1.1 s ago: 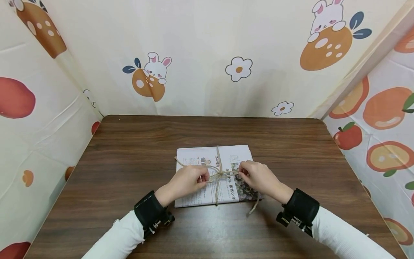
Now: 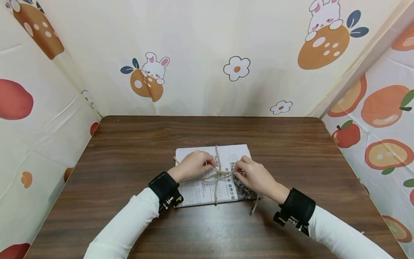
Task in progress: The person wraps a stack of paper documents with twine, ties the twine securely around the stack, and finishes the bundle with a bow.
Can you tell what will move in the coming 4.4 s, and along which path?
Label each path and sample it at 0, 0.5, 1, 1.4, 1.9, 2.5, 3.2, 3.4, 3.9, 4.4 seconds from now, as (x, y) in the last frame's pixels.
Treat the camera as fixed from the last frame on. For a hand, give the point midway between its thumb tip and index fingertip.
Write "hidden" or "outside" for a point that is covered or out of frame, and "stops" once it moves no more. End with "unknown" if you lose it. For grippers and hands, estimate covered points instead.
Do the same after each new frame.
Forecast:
left hand: (213, 168) (220, 173) (222, 175) (223, 177) (223, 172) (223, 168) (224, 168) (224, 169) (223, 173) (224, 176)
right hand: (236, 175) (234, 171) (233, 171) (233, 172) (232, 172) (230, 172) (228, 173) stops

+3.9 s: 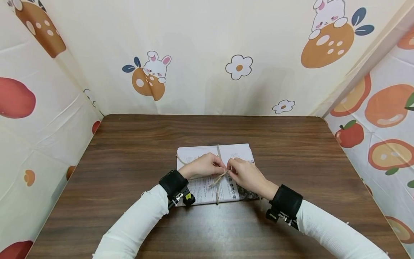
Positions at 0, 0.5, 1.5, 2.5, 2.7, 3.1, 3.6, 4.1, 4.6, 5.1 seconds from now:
tan jute twine: (224, 174) (223, 177) (217, 177) (219, 170) (220, 168) stops
left hand: (225, 172) (226, 175) (223, 170) (219, 167) (218, 166) (214, 163) (205, 162) (199, 164) (196, 166) (196, 163)
right hand: (229, 172) (228, 173) (219, 178) (224, 174) (227, 172) (232, 167) (238, 165) (243, 164) stops

